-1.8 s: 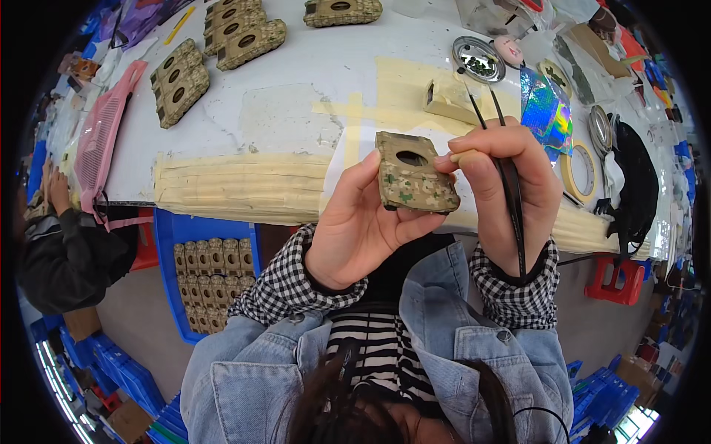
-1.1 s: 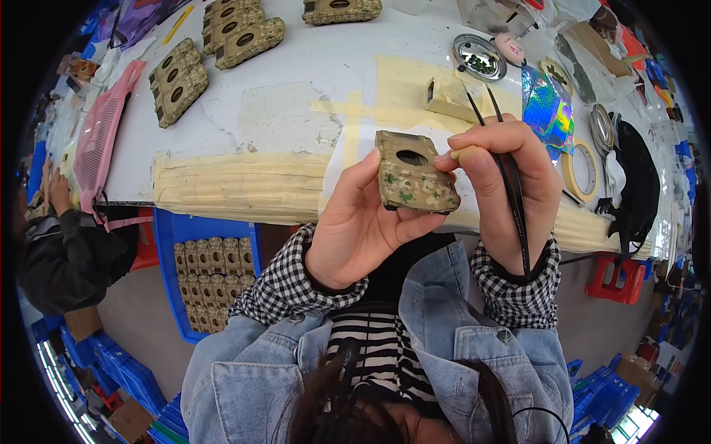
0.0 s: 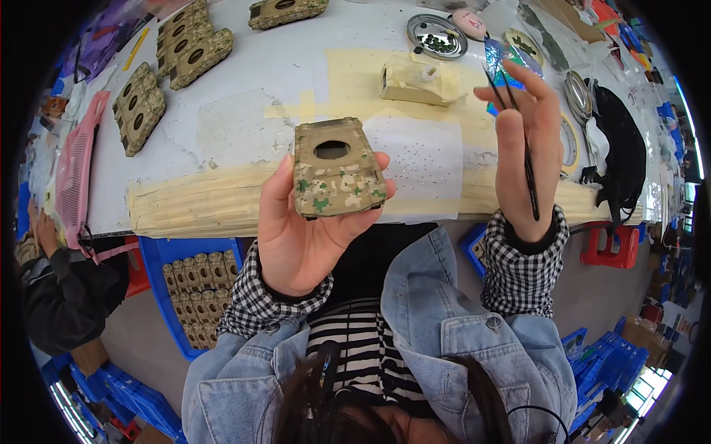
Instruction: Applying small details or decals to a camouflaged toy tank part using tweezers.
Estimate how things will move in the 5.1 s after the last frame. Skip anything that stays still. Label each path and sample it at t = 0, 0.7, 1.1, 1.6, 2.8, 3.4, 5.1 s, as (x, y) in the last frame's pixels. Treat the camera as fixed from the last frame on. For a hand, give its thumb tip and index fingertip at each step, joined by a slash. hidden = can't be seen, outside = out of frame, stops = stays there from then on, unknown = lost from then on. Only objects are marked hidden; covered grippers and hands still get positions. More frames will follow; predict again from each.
camouflaged toy tank hull: (337, 168) (343, 169) (347, 171) (352, 175) (363, 190) (366, 191) hidden
black tweezers: (520, 139) (513, 186) (513, 186) (511, 188) (510, 220) (510, 187) (509, 182)
left hand: (277, 155)/(352, 130) (283, 157)/(358, 130) (290, 156)/(362, 130) (292, 157)/(370, 136) (303, 159)/(368, 135) (311, 160)/(375, 134) unknown
right hand: (492, 107)/(505, 77) (490, 180)/(481, 178) (486, 181)/(482, 179) (487, 181)/(480, 180) (472, 208)/(482, 189) (482, 181)/(475, 178) (482, 178)/(474, 176)

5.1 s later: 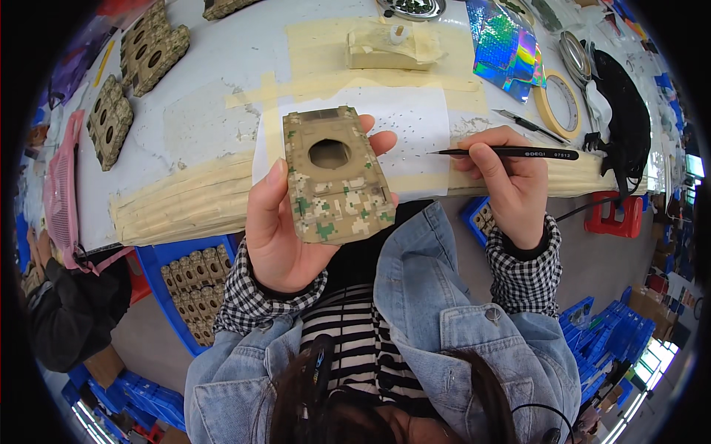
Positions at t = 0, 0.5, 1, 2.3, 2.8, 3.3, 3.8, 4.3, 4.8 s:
camouflaged toy tank hull: hidden hidden hidden hidden hidden hidden (337, 170) (335, 149) (336, 146)
black tweezers: (505, 151) (503, 150) (505, 151) (505, 151) (504, 151) (503, 150) (518, 137) (525, 133) (490, 115)
right hand: (474, 147)/(465, 146) (471, 147)/(463, 146) (474, 150)/(466, 146) (472, 152)/(462, 149) (470, 152)/(463, 148) (470, 152)/(461, 148) (496, 132)/(482, 130) (486, 144)/(441, 122) (430, 121)/(401, 124)

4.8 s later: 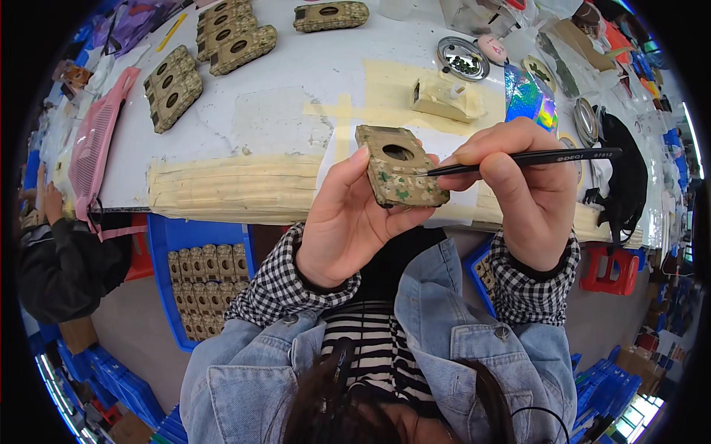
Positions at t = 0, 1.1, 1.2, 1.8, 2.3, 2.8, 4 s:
black tweezers: (524, 159) (520, 168) (519, 168) (518, 169) (516, 169) (516, 167) (506, 189)
right hand: (494, 157)/(470, 157) (462, 173)/(455, 166) (461, 175)/(455, 168) (462, 176)/(452, 165) (460, 177)/(452, 166) (464, 174)/(453, 161) (459, 192)/(457, 165)

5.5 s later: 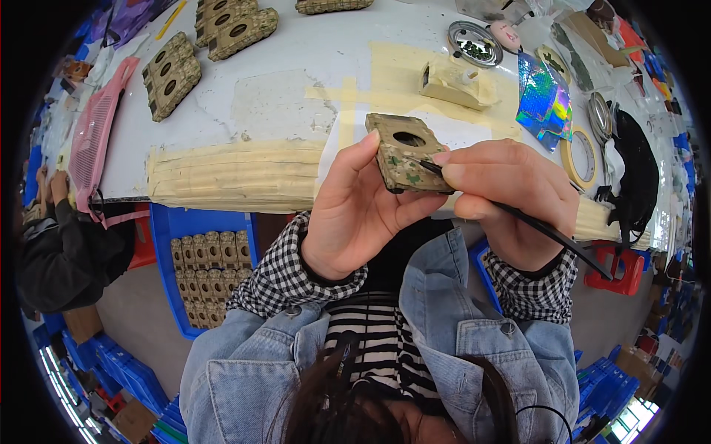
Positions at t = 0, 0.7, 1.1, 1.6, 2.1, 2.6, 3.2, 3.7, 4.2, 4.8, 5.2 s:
black tweezers: (522, 214) (522, 213) (525, 208) (524, 207) (523, 207) (523, 206) (529, 200) (522, 194) (521, 192) (519, 189) (563, 129)

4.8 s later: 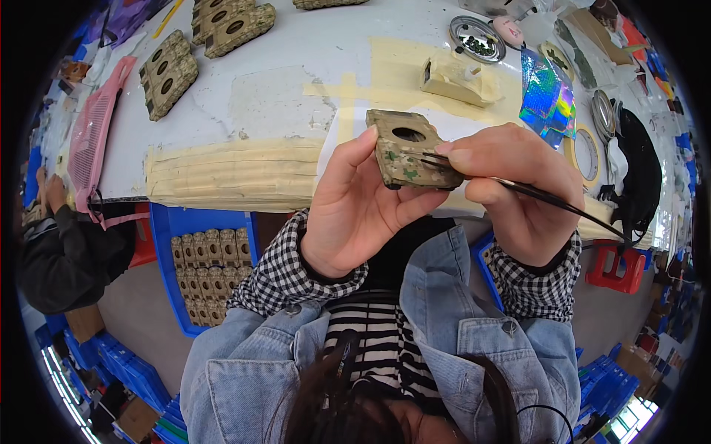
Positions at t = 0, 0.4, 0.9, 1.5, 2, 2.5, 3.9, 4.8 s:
black tweezers: (527, 191) (571, 129) (520, 107) (528, 145) (525, 146) (539, 103) (532, 178) (533, 178)
small glue applicator stick: (475, 71) (475, 71) (479, 67) (483, 124) (480, 125) (499, 55) (473, 60) (473, 60)
right hand: (463, 190)/(462, 154) (533, 96)/(535, 86) (492, 75)/(502, 66) (485, 123)/(474, 112) (481, 125)/(473, 115) (509, 63)/(516, 59) (506, 173)/(496, 176) (509, 171)/(498, 175)

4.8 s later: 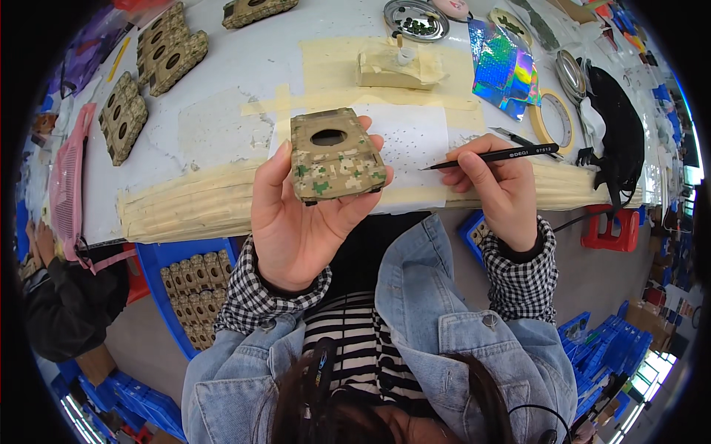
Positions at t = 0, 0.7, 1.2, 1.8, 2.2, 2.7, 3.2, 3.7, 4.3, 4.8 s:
camouflaged toy tank hull: hidden (341, 158) (352, 171) (353, 169) (354, 170) (352, 156) (350, 155) hidden hidden (350, 154)
black tweezers: (493, 155) (514, 133) (500, 104) (488, 91) (489, 90) (524, 109) (496, 118) (494, 121) stops
right hand: (465, 153)/(455, 159) (482, 129)/(469, 133) (459, 110)/(444, 114) (449, 94)/(439, 106) (456, 88)/(440, 99) (469, 115)/(440, 113) (409, 146)/(400, 138) stops

